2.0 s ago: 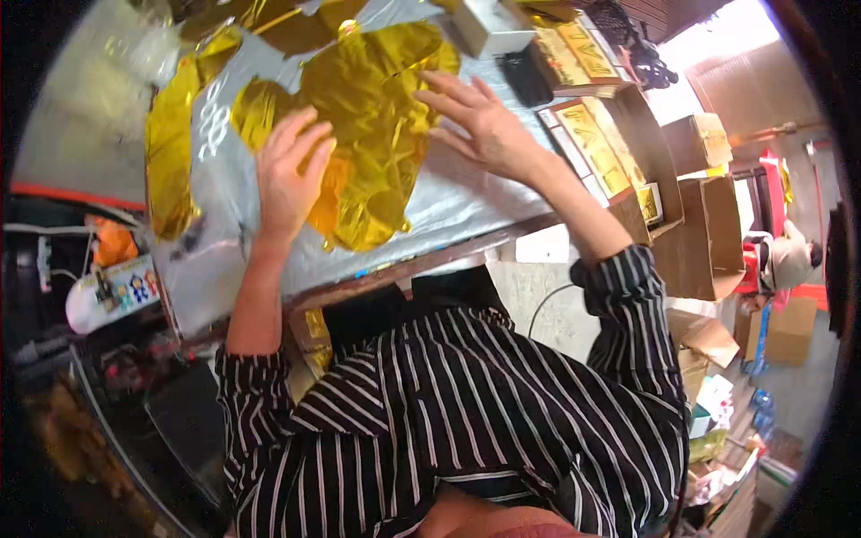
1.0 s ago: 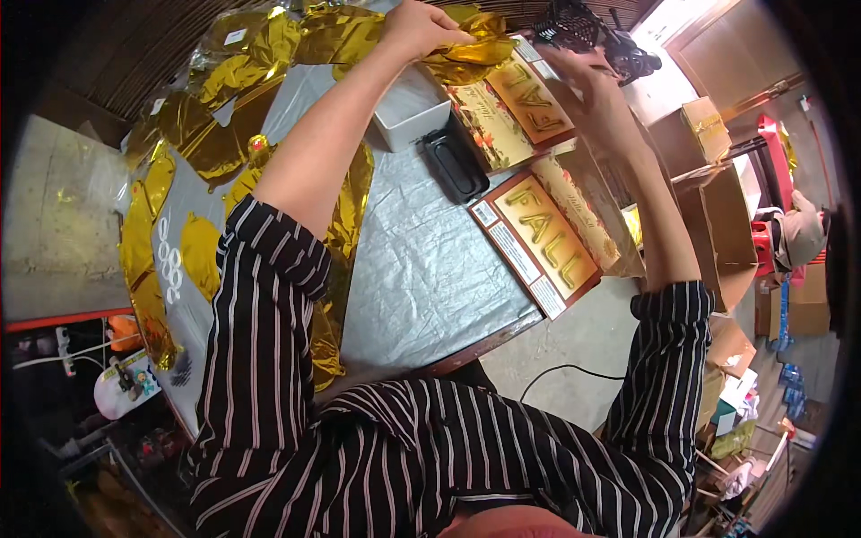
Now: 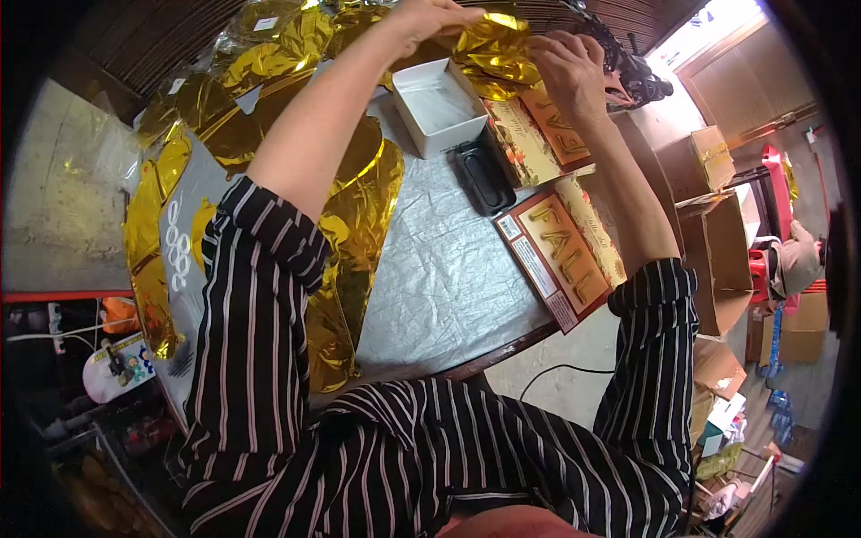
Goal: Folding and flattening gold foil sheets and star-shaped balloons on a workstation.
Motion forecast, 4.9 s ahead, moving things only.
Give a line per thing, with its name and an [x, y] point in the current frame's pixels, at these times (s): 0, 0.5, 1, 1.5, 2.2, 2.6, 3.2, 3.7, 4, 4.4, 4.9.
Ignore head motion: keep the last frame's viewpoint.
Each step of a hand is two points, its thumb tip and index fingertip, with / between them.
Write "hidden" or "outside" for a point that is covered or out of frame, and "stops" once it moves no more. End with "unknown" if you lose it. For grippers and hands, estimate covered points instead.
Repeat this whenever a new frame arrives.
long gold foil balloon: [492, 54] [452, 46] [362, 23] [134, 115] [235, 424] [271, 366] [323, 242] [304, 276] [309, 286] [308, 287] [310, 303]
left hand: [477, 14]/[466, 23] outside outside unknown
right hand: [540, 60]/[537, 49] [544, 69]/[544, 52] [413, 40]/[424, 43] [369, 26]/[385, 22] unknown

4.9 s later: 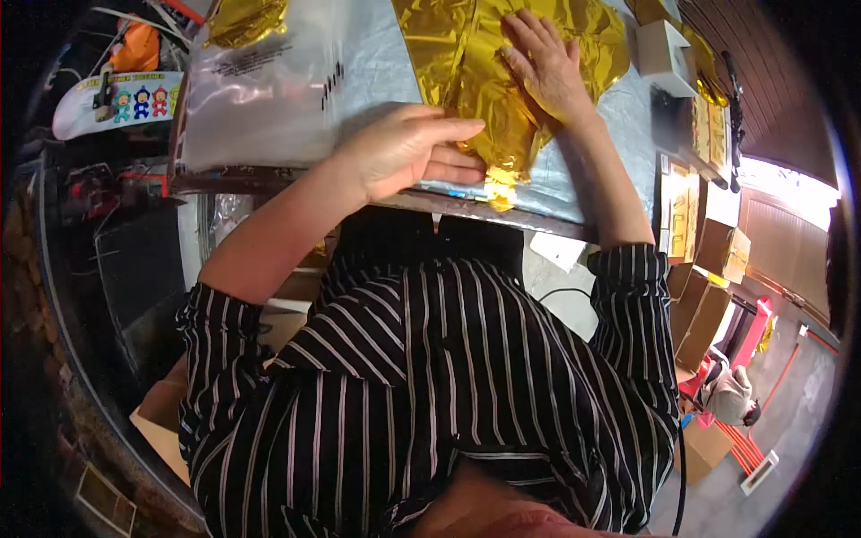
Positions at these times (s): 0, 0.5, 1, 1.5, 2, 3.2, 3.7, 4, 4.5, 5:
V-shaped gold foil balloon: [439, 51] [439, 51] [439, 51] [439, 51] [439, 51] [439, 51] [439, 51] [439, 51] [439, 51] outside
long gold foil balloon: [500, 87] [496, 95] [494, 81] [490, 86] [491, 89] [483, 88] [487, 87] [488, 78] [483, 66] [481, 63]
left hand: [476, 119]/[485, 127] [426, 104]/[437, 92] [461, 78]/[454, 44] [466, 84]/[457, 42] [463, 81]/[455, 39] [464, 64]/[466, 24] [469, 85]/[471, 50] [466, 81]/[470, 47] [424, 54]/[397, 19] [406, 3]/outside

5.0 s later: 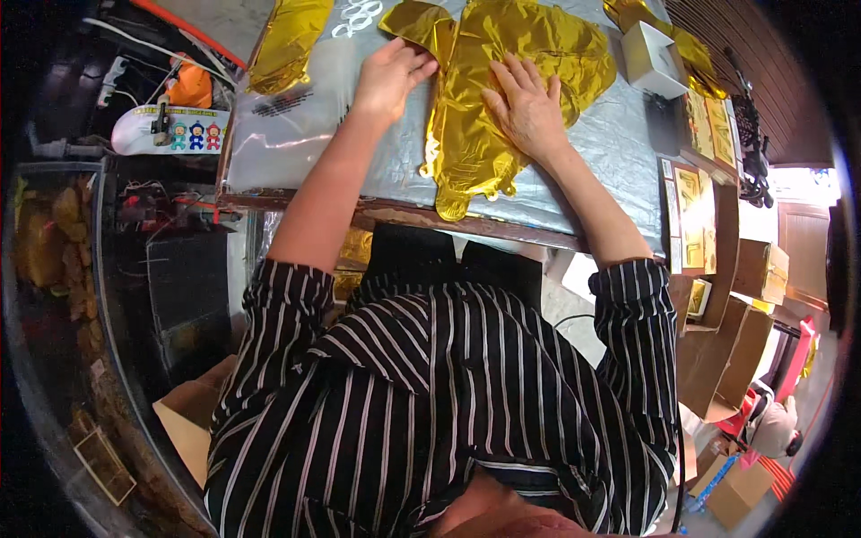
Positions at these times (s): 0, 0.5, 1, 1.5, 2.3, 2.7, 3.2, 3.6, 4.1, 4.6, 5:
V-shaped gold foil balloon: [430, 34] [481, 85] [483, 87] [480, 85] [486, 82] [480, 96] [521, 87] [520, 85] [515, 86] [517, 82] [498, 80]
long gold foil balloon: [479, 97] [493, 118] [490, 121] [491, 118] [491, 118] [487, 125] [485, 121] [483, 121] [481, 123] [483, 122] [474, 113]
left hand: [407, 51]/[402, 33] [479, 67]/[485, 55] [479, 64]/[492, 53] [482, 63]/[493, 50] [467, 21]/[468, 16] [481, 45]/[474, 35] [483, 45]/[475, 33] [484, 46]/[475, 35] [483, 44]/[475, 33] [486, 46]/[476, 38] [483, 42]/[474, 30]
right hand: [488, 94]/[497, 63] [492, 99]/[504, 69] [493, 100]/[508, 66] [494, 99]/[501, 67] [490, 99]/[497, 69] [498, 90]/[503, 61] [463, 139]/[443, 101] [480, 144]/[464, 120] [477, 158]/[445, 140] [467, 146]/[441, 118] [452, 179]/[432, 150]

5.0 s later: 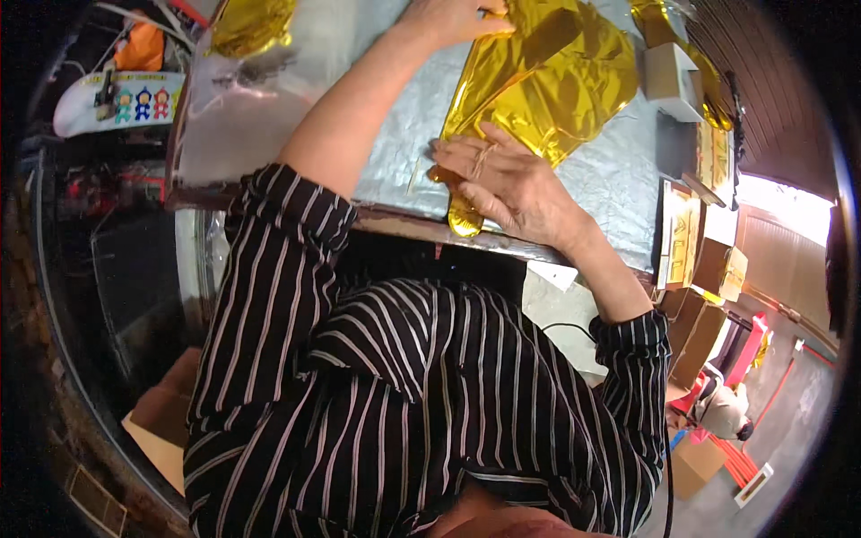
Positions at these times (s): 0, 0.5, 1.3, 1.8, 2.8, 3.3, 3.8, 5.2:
V-shaped gold foil balloon: [538, 74] [555, 71] [548, 78] [545, 87] [541, 82] [549, 88] [536, 99] [540, 110]
left hand: [521, 22]/[512, 6] [517, 28]/[510, 9] [516, 27]/[511, 11] [541, 41]/[548, 22] [550, 52]/[558, 26] [550, 55]/[558, 27] [557, 58]/[573, 36] [559, 59]/[570, 39]
right hand: [473, 183]/[451, 144] [491, 127]/[503, 77] [466, 154]/[462, 90] [463, 176]/[460, 110] unknown

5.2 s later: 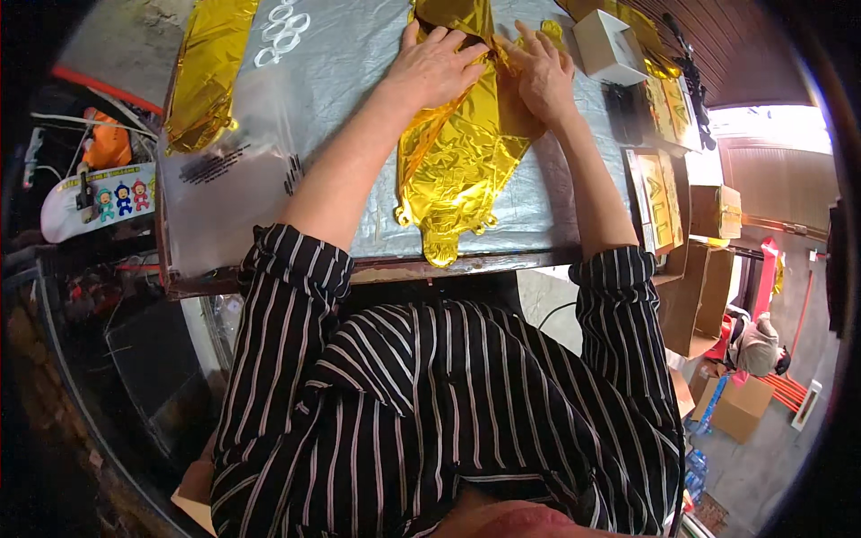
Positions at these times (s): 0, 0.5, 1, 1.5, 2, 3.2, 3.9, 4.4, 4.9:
left hand: [479, 67]/[484, 42] [479, 68]/[482, 36] [480, 69]/[479, 43] [479, 68]/[482, 42] [445, 18]/outside [476, 63]/[477, 45] [481, 64]/[482, 46] [481, 63]/[483, 44] [483, 62]/[488, 42]

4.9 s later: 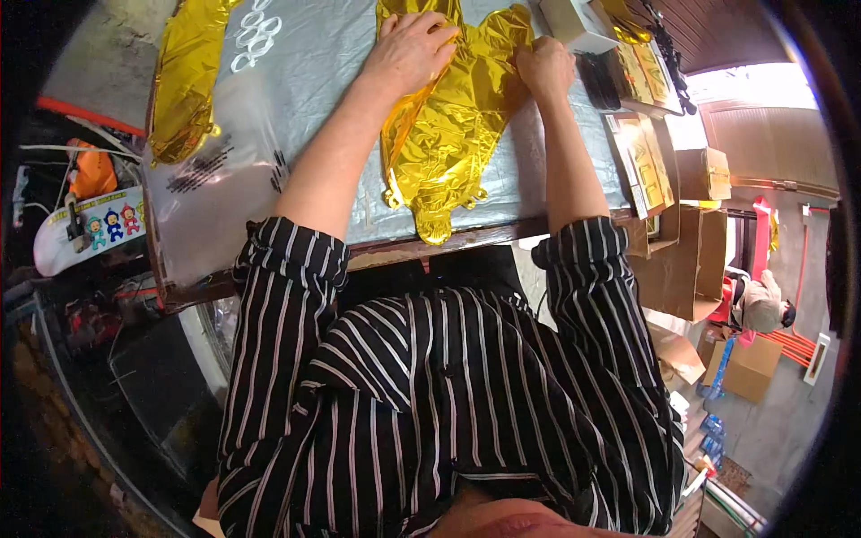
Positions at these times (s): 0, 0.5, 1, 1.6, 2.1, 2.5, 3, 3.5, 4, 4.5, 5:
V-shaped gold foil balloon: [460, 101] [467, 102] [442, 104] [430, 107] [416, 109] [417, 107] [418, 108] [427, 111] [419, 107] [419, 110] [421, 115]
long gold foil balloon: [436, 118] [449, 124] [431, 128] [423, 131] [415, 136] [415, 134] [418, 134] [427, 126] [420, 134] [420, 137] [421, 144]
left hand: [453, 47]/[455, 27] [446, 56]/[445, 43] [438, 56]/[447, 29] [418, 38]/[419, 20] [440, 29]/[451, 24] [447, 31]/[455, 26] [450, 34]/[456, 26] [460, 35]/[463, 29] [447, 36]/[462, 26] [449, 44]/[458, 26] [455, 51]/[461, 29]
right hand: [518, 47]/[536, 49] [520, 63]/[510, 28] [481, 73]/[461, 34] [471, 71]/[457, 35] [461, 68]/[453, 33] [454, 79]/[446, 44] [476, 113]/[442, 94] [423, 230]/[370, 185] [446, 69]/[451, 35] [454, 76]/[440, 42] [482, 15]/outside

